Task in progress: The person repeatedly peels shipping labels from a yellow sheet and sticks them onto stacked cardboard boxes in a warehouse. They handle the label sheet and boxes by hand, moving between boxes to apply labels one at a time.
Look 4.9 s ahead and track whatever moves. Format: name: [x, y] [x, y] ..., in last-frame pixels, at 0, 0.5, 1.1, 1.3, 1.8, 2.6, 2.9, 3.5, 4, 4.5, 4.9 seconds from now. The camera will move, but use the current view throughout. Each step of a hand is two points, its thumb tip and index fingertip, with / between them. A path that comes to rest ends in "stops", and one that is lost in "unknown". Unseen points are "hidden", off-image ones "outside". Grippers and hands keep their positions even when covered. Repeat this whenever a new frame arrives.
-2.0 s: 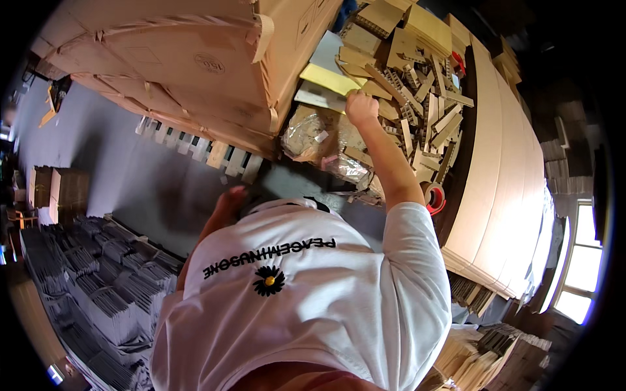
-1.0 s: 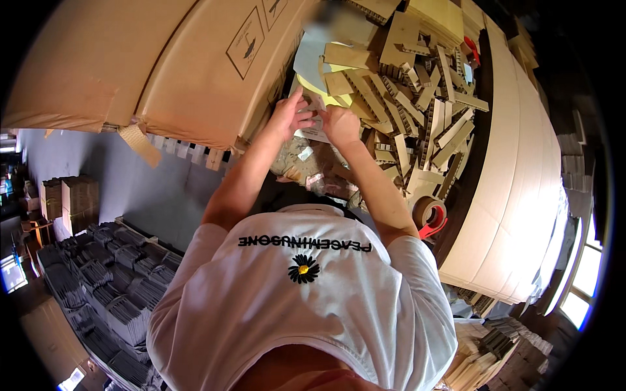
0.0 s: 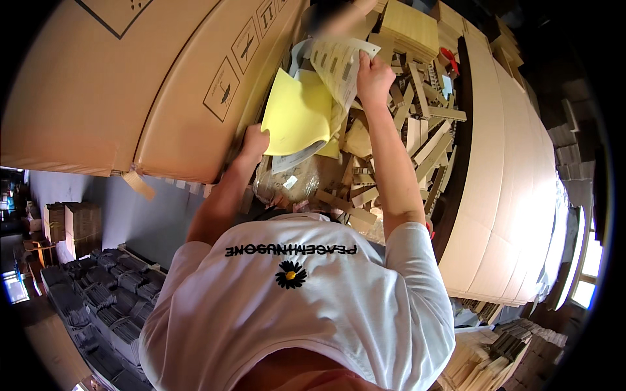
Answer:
stack of yellow-backed label sheets: [293, 115] [298, 133] [301, 133] [305, 133] [299, 134] [304, 121] [305, 114] [293, 131] [307, 133] [311, 151] [311, 151]
barcode label sheet: [339, 70] [356, 79] [376, 107] [397, 117] [430, 61] hidden hidden hidden hidden hidden hidden
barcode label sheet: hidden hidden hidden hidden hidden hidden hidden [339, 131] [449, 166] [435, 161] [353, 180]
left hand: [268, 131]/[271, 129] [273, 149]/[274, 146] [277, 139]/[288, 140] [280, 142]/[289, 143] [276, 142]/[283, 143] [287, 131]/[296, 135] [295, 127]/[301, 132] [274, 146]/[275, 147] [285, 153]/[271, 142] [353, 112]/[352, 84] [251, 163]/[251, 141]
right hand: [360, 52]/[366, 65] [405, 42]/[405, 57] [444, 113]/[438, 110] [477, 88]/[471, 86] [514, 95]/[510, 93] [297, 166]/[302, 161] [309, 155]/[315, 158] [346, 141]/[349, 147] [539, 154]/[527, 139] [510, 138]/[500, 118] [493, 161]/[466, 134]

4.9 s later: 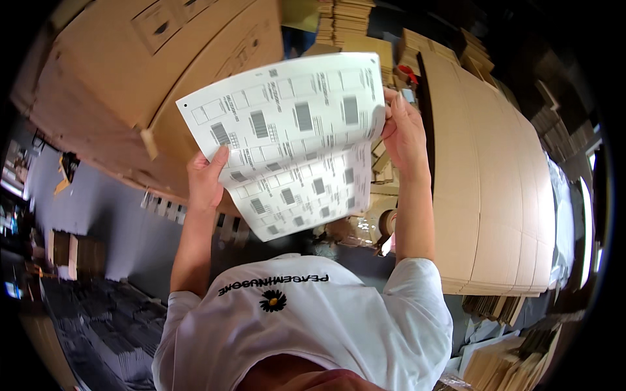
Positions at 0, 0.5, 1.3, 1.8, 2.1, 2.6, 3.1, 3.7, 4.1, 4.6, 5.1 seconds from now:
barcode label sheet: [291, 145] [190, 231] [141, 241] [136, 257] [141, 270] [118, 211] [101, 193] [100, 210] [102, 217] [106, 227] [112, 215]
left hand: [223, 148]/[226, 137] [153, 271]/[152, 259] [131, 277]/[128, 271] [131, 268]/[131, 258] [109, 238]/[117, 235] [110, 186]/[116, 186] [99, 171]/[105, 169] [100, 193]/[113, 187] [103, 200]/[107, 199] [105, 208]/[112, 209] [114, 191]/[120, 191]
right hand: [396, 96]/[371, 90] [270, 217]/[272, 205] [202, 181]/[198, 171] [117, 251]/[104, 247] [124, 234]/[116, 227] [121, 189]/[115, 181] [103, 177]/[98, 168] [100, 195]/[91, 187] [104, 213]/[99, 201] [111, 215]/[107, 209] [113, 205]/[110, 198]

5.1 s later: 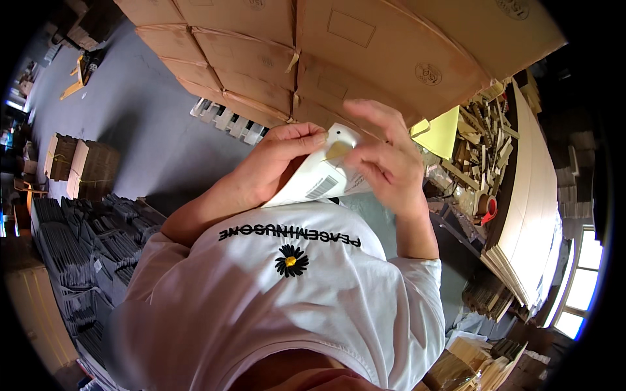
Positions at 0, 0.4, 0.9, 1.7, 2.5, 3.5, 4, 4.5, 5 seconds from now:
barcode label sheet: [318, 176] [314, 159] [353, 151] [311, 139] [293, 141] [270, 130] [207, 143] [234, 167] [273, 140]
white shipping label: [328, 179] [339, 155] hidden hidden hidden hidden hidden hidden hidden
left hand: [320, 134]/[328, 137] [317, 124]/[328, 129] [320, 129]/[326, 130] [268, 140]/[287, 133] [248, 142]/[270, 134] [229, 102]/[248, 101] [203, 66]/[233, 60] [246, 96]/[277, 94] [243, 76]/[270, 77]
right hand: [346, 166]/[351, 154] [351, 161]/[361, 137] unknown

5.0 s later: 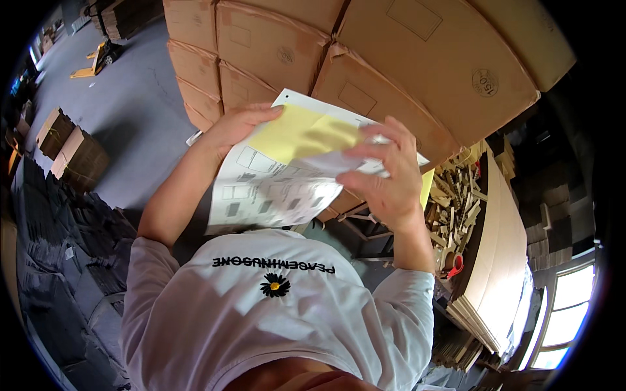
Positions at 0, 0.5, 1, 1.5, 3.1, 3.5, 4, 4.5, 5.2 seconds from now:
barcode label sheet: [289, 166] [294, 144] [325, 138] [338, 118] [281, 100] [301, 115] [299, 113] [270, 108] [282, 153]
white shipping label: [337, 163] [406, 17] [412, 15] [411, 16] [406, 14] hidden hidden hidden hidden
white shipping label: hidden hidden hidden hidden hidden hidden [316, 134] [311, 130] [349, 112]
left hand: [281, 108]/[297, 116] [301, 78]/[303, 74] [376, 59]/[378, 23] [372, 52]/[387, 16] [303, 40]/[287, 47] [308, 57]/[302, 65] [306, 71]/[301, 77] [281, 79]/[281, 77] [332, 116]/[327, 121]
right hand: [342, 178]/[344, 165] [435, 27]/[438, 22] [435, 26]/[439, 23] [432, 26]/[437, 22] [336, 71]/[349, 51] [329, 125]/[332, 112] [339, 133]/[336, 123] [333, 133]/[341, 124] [365, 123]/[368, 117]

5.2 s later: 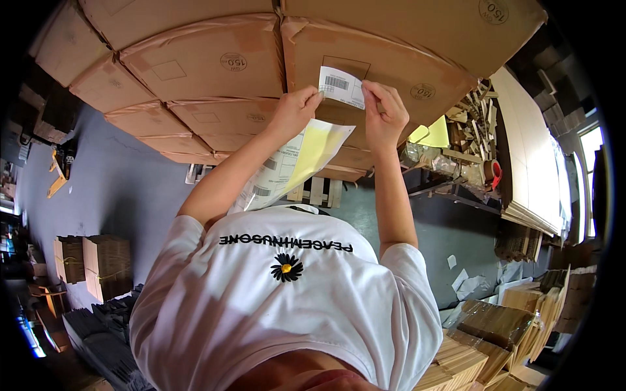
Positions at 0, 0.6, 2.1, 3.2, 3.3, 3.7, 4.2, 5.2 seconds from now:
barcode label sheet: [291, 164] [295, 155] [283, 170] [260, 153] [262, 156] [275, 154] [270, 141] [284, 174]
white shipping label: [342, 87] [342, 73] [347, 65] [347, 74] stops
left hand: [323, 97]/[318, 103] [320, 81]/[316, 86] [292, 115]/[281, 122] [233, 88]/[236, 104] [240, 91]/[241, 106] [246, 90]/[246, 103] [247, 58]/[254, 77] [305, 114]/[306, 116]
right hand: [367, 91]/[368, 84] [363, 74]/[366, 69] [327, 68]/[329, 72] [378, 84]/[381, 77] [377, 84]/[378, 80] [394, 125]/[393, 136] [311, 151]/[315, 125] [325, 125]/[329, 130]

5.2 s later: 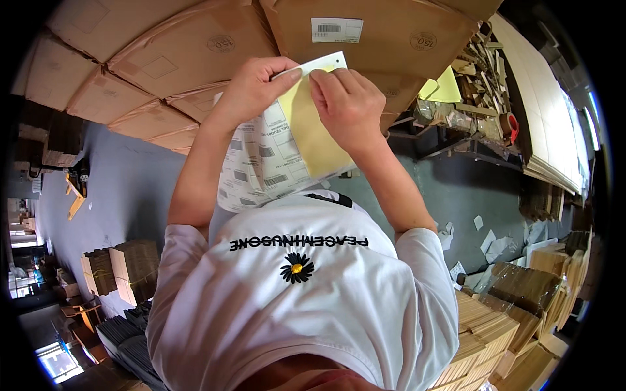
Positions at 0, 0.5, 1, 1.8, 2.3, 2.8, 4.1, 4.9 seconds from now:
barcode label sheet: [286, 142] [283, 138] [274, 126] [261, 154] [167, 126] [130, 142] [130, 136] [125, 150]
left hand: [298, 75]/[300, 79] [279, 70]/[284, 71] [220, 45]/[226, 50] [229, 104]/[231, 107] [131, 77]/[133, 81] [110, 110]/[113, 108] [118, 104]/[122, 105] [124, 113]/[126, 112]
right hand: [321, 83]/[325, 87] [323, 98]/[322, 81] [348, 149]/[345, 115] [339, 158]/[330, 151] unknown

